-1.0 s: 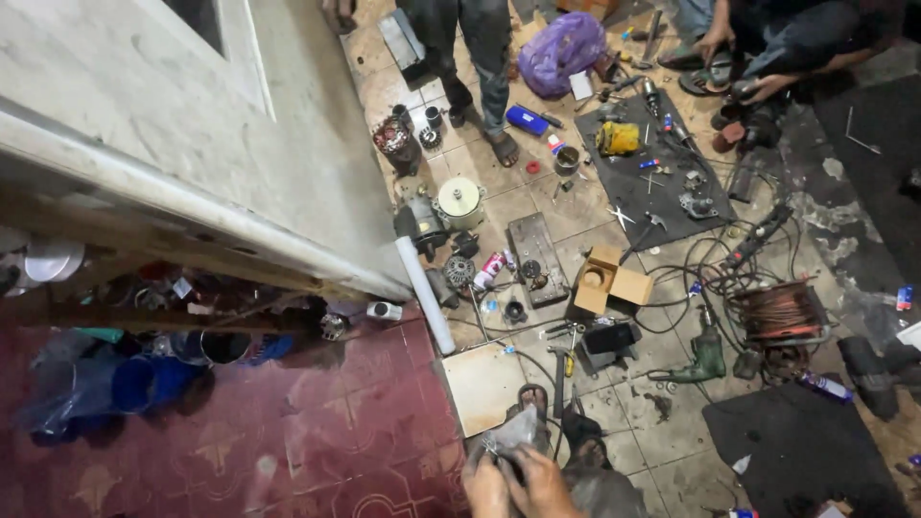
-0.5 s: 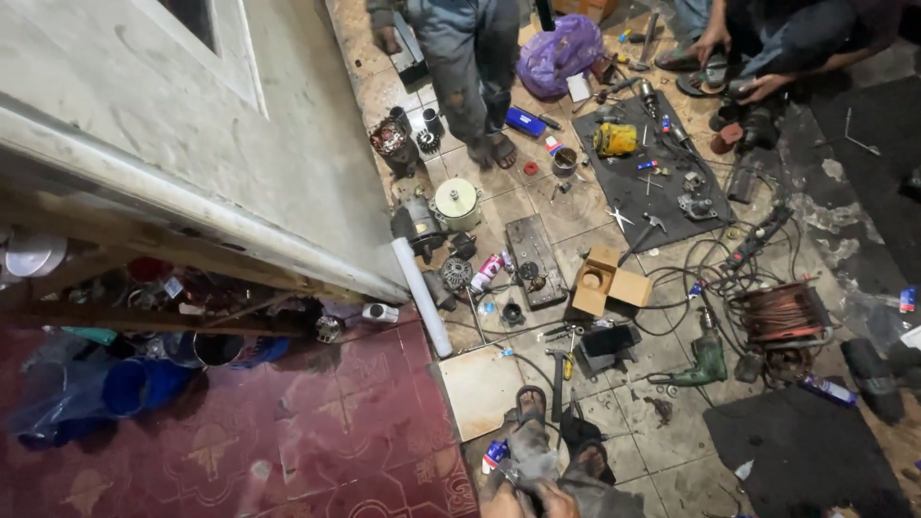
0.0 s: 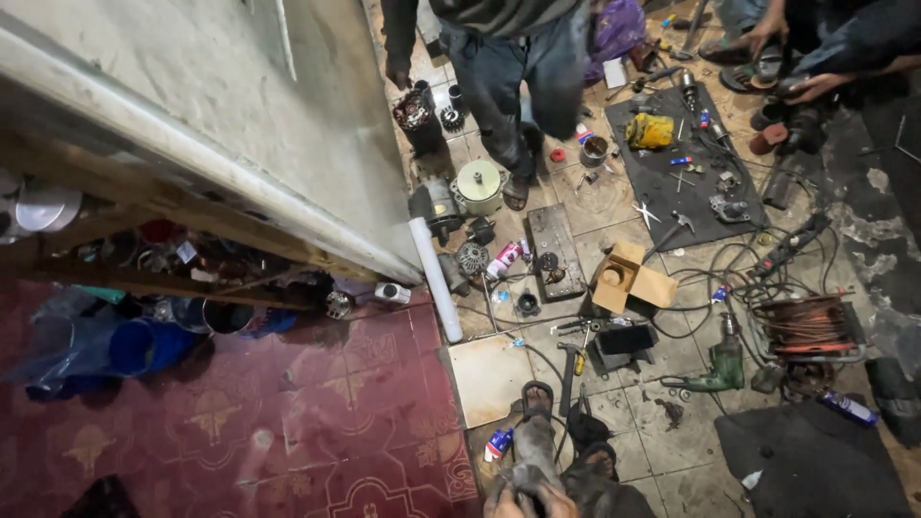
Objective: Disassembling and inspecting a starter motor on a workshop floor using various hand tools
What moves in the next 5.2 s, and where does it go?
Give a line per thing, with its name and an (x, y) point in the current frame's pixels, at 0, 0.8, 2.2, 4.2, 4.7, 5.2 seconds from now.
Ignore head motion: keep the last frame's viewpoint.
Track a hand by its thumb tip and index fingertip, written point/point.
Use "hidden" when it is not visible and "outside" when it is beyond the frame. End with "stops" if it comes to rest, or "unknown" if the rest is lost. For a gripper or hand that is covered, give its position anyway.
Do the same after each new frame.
black round motor part: (531, 505) (581, 490) outside (740, 433) (663, 356) (469, 348)
small metal motor part: (514, 492) outside outside hidden hidden (444, 330)
left hand: (524, 493)/(515, 473) outside/(491, 484) outside unknown
right hand: (522, 492)/(515, 490) (564, 495)/(558, 487) outside (739, 446)/(712, 403) (642, 336)/(644, 334) (471, 344)/(465, 319)

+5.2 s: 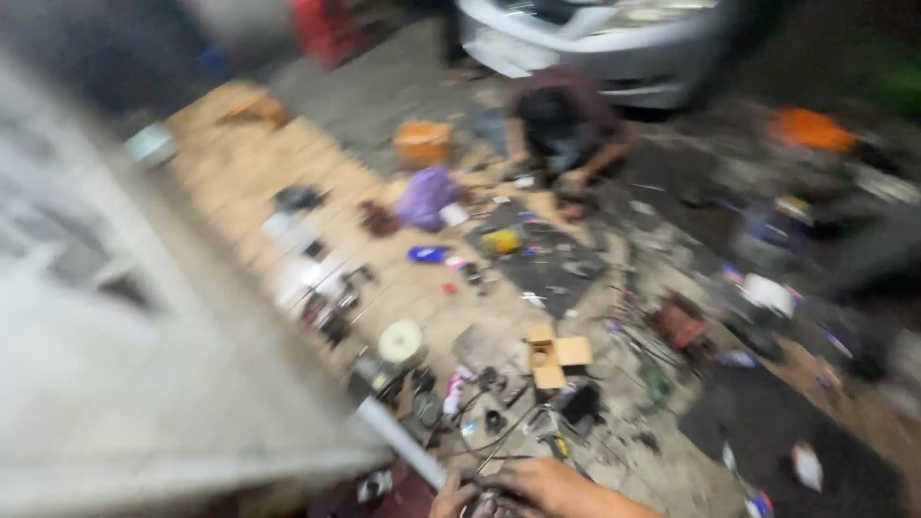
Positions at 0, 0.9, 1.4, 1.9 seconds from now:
black round motor part: (501, 501) (481, 486) (530, 455) (583, 473)
small metal motor part: (469, 499) outside hidden hidden
left hand: (486, 506)/(488, 491) outside (136, 471)/(147, 450) (354, 500)/(350, 491)
right hand: (501, 497)/(485, 481) (470, 498)/(467, 497) (515, 459)/(515, 455) (571, 472)/(568, 465)

